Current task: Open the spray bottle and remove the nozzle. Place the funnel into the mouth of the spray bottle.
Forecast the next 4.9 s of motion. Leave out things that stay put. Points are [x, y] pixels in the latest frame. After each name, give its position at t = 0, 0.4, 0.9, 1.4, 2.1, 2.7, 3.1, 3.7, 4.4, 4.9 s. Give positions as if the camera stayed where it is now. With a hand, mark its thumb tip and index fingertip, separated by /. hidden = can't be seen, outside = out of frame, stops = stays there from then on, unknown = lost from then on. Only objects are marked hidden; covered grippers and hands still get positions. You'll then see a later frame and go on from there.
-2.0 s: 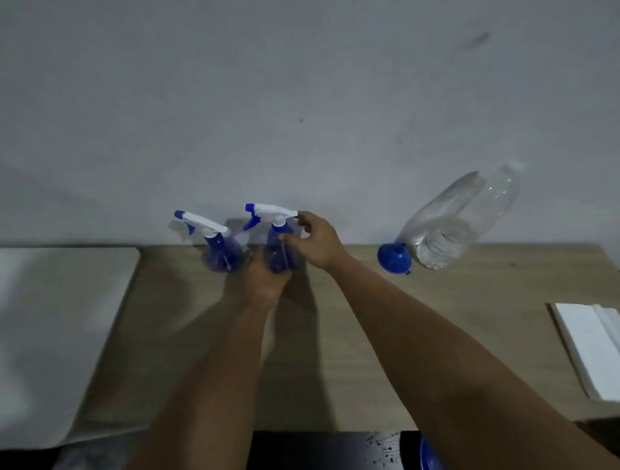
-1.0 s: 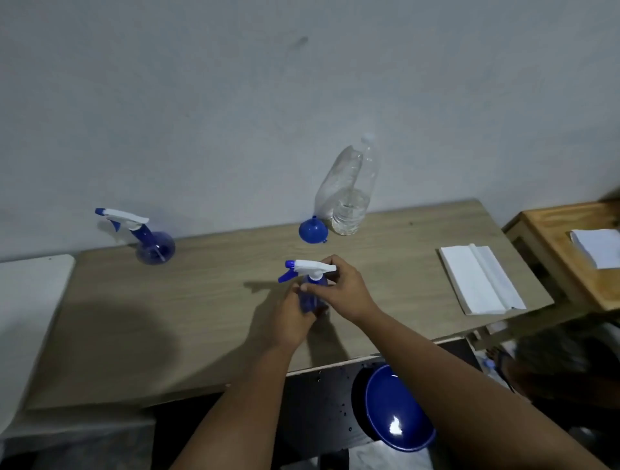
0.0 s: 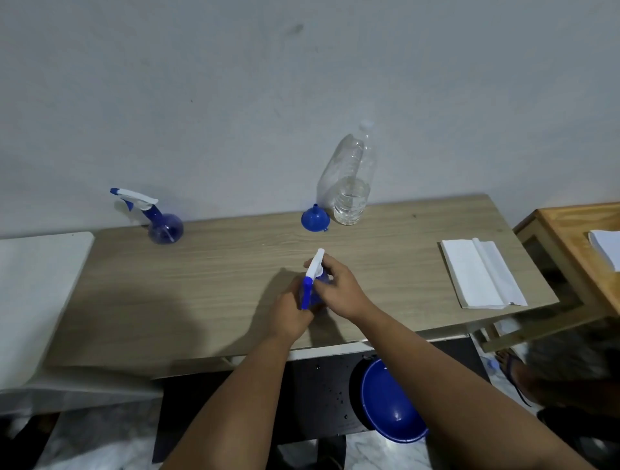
tall translucent blue spray bottle: [315, 297] [316, 293] [316, 291] [315, 292] [307, 286] [305, 287] [312, 289] [313, 298] stops
white spray nozzle with deep blue trigger: [314, 271] [324, 244] [354, 266] [345, 295] stops
blue plastic funnel: [315, 218] [315, 218] [315, 218] [315, 218] [307, 216] [304, 223] [314, 218] [316, 263] stops
left hand: [323, 306]/[316, 291] [328, 306]/[315, 287] [324, 308]/[312, 285] [324, 308]/[315, 283] [323, 294]/[310, 282] [318, 298]/[306, 275] [324, 308]/[313, 282] [328, 301]/[318, 285] [309, 334]/[290, 286] [355, 182]/[341, 155]
right hand: [317, 283]/[311, 271] [315, 256]/[312, 245] [354, 278]/[367, 291] [347, 301]/[363, 296] [311, 222]/[315, 203] [311, 225]/[312, 213] [301, 222]/[315, 202] [304, 288]/[324, 244] [342, 235]/[352, 219] [351, 130]/[366, 122]

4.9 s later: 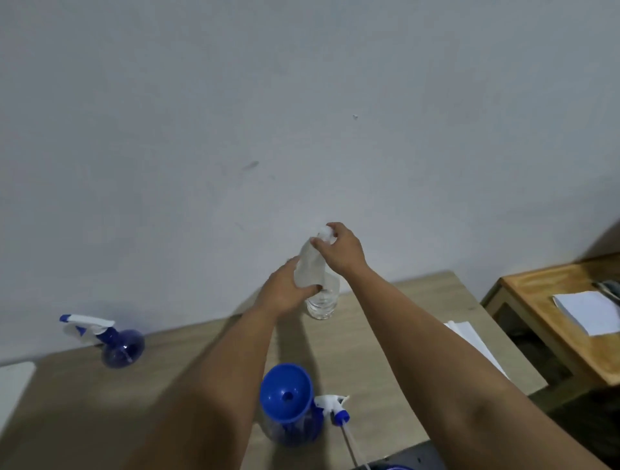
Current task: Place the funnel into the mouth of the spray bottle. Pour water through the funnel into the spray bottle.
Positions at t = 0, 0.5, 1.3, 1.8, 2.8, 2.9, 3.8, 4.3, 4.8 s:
large clear plastic water bottle: [321, 277] [357, 298] [381, 368] [384, 369] [385, 359] [384, 357] [380, 354] [386, 340] [375, 414]
small white bottle cap: [326, 233] [374, 252] [407, 327] [413, 329] [423, 392] [415, 403] [419, 422] [423, 437] hidden
left hand: [322, 289]/[306, 261] [384, 297]/[355, 260] [411, 377]/[387, 333] [415, 377]/[391, 331] [417, 375]/[391, 334] [417, 375]/[389, 330] [332, 382]/[306, 324] [302, 451]/[276, 365] [301, 444]/[274, 375]
right hand: [312, 238]/[326, 227] [364, 257]/[368, 252] [399, 335]/[403, 325] [395, 336]/[404, 323] [410, 396]/[412, 388] [407, 408]/[405, 400] [367, 362]/[390, 338] [373, 335]/[395, 313] [332, 428]/[336, 368]

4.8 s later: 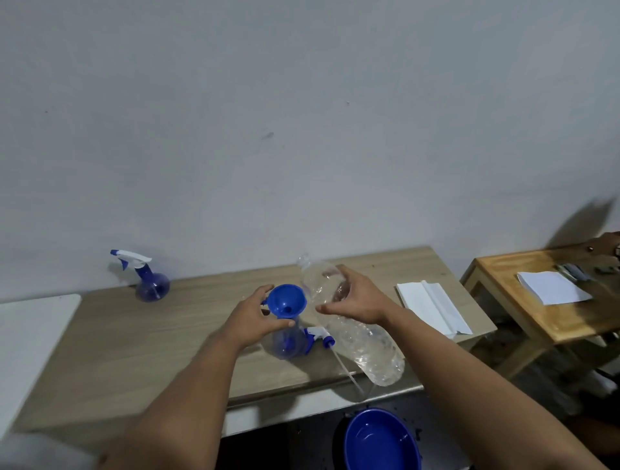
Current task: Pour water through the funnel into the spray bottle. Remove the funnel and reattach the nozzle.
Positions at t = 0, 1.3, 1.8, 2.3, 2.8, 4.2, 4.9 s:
large clear plastic water bottle: [353, 324] [357, 336] [358, 340] [360, 342] [362, 333] [350, 274] [350, 264]
left hand: [296, 327]/[278, 289] [296, 326]/[284, 294] [294, 327]/[283, 294] [294, 329]/[282, 294] [296, 324]/[282, 292] [296, 325]/[282, 287] [291, 338]/[283, 313]
right hand: [318, 311]/[324, 278] [321, 333]/[328, 306] [325, 337]/[333, 310] [326, 342]/[336, 316] [329, 323]/[332, 293] [338, 282]/[364, 257] [286, 278]/[298, 269]

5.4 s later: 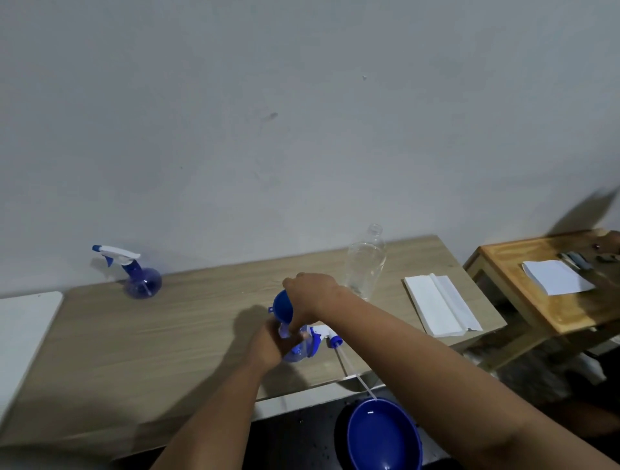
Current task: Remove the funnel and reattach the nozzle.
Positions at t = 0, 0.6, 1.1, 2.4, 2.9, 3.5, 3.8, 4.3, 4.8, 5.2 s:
tall translucent blue spray bottle: [295, 346] [295, 335] [294, 333] [292, 341] [292, 341] [293, 349] stops
white spray nozzle with deep blue trigger: [325, 334] [325, 334] hidden [314, 250] [294, 247] [288, 312] [288, 318] [289, 305] [283, 314] [285, 312]
blue plastic funnel: [283, 307] [304, 266] [305, 300] [309, 310] stops
left hand: [305, 336]/[298, 328] [304, 340]/[299, 320] [305, 337]/[298, 317] [301, 352]/[293, 326] [302, 349]/[290, 326] [300, 349]/[288, 338] [291, 354]/[292, 338] [290, 352]/[291, 329] [294, 350]/[292, 339] [292, 354]/[292, 328]
right hand: [288, 334]/[294, 297] [306, 285]/[314, 256] [299, 313]/[314, 299] [320, 275]/[326, 277] [296, 269]/[296, 260] [293, 329]/[292, 324] [285, 334]/[297, 326] [283, 335]/[291, 317] [286, 331]/[287, 318] [290, 334]/[286, 316]

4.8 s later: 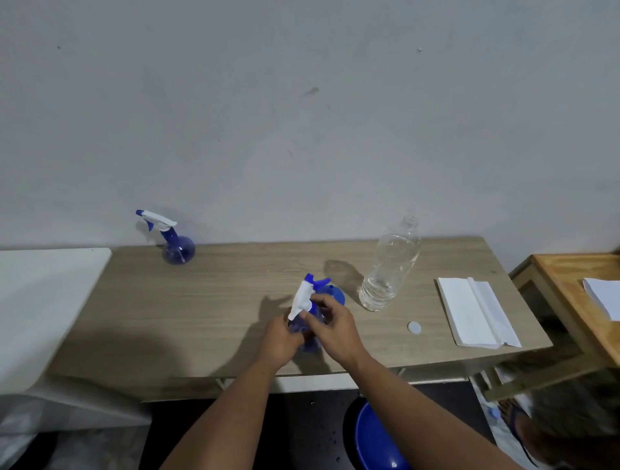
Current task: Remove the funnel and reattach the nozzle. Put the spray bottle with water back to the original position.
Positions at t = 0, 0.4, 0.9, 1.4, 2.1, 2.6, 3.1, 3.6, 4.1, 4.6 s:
tall translucent blue spray bottle: [306, 336] [307, 336] [306, 337] [305, 337] [305, 337] [305, 336] [307, 346] [269, 395] [267, 398] [263, 396]
white spray nozzle with deep blue trigger: [303, 298] [305, 296] [308, 302] [312, 298] [309, 299] [310, 298] [318, 302] [224, 342] [212, 339] [209, 334]
left hand: [310, 335]/[309, 324] [307, 338]/[311, 313] [303, 339]/[311, 318] [303, 339]/[309, 320] [301, 340]/[311, 317] [303, 337]/[314, 313] [317, 360]/[309, 338] [189, 359]/[166, 341] [179, 349]/[154, 333] [172, 347]/[152, 331]
right hand: [304, 315]/[306, 302] [308, 318]/[306, 301] [306, 319]/[306, 304] [307, 315]/[311, 307] [308, 320]/[312, 307] [307, 321]/[309, 306] [306, 309]/[311, 293] [220, 361]/[228, 361] [210, 359]/[217, 359] [203, 351]/[215, 353]

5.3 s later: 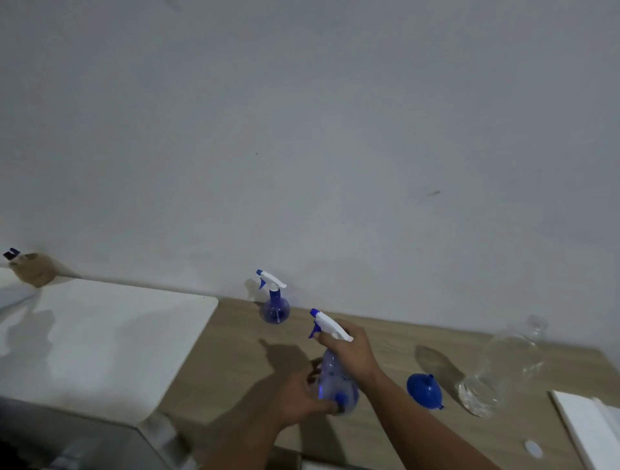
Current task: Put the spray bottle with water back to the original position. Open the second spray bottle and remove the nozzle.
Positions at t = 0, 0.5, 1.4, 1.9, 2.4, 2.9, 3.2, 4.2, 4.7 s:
tall translucent blue spray bottle: [337, 384] [317, 316] [316, 309] stops
white spray nozzle with deep blue trigger: [329, 326] [316, 277] stops
round dark blue spray bottle: [276, 309] [276, 309] [276, 309] [272, 313] [340, 387] [432, 440] [438, 439] [428, 452] [427, 443]
white spray nozzle with lighter blue trigger: [271, 279] [271, 279] [271, 279] [267, 283] [341, 352] [449, 405] [453, 400] [449, 417] [461, 389]
left hand: [337, 414]/[330, 378] [331, 320]/[318, 306] [278, 320]/[269, 312] [267, 312]/[266, 309] [329, 386]/[333, 375] [438, 434]/[441, 427] [438, 424]/[440, 417] [427, 450]/[427, 448] [441, 468]/[437, 450]
right hand: [319, 340]/[319, 338] [306, 298]/[314, 289] [308, 332]/[305, 328] [266, 298]/[271, 296] [333, 366]/[343, 357] [430, 420]/[444, 409] [438, 421]/[451, 421] [433, 436]/[439, 413] [445, 405]/[443, 393]

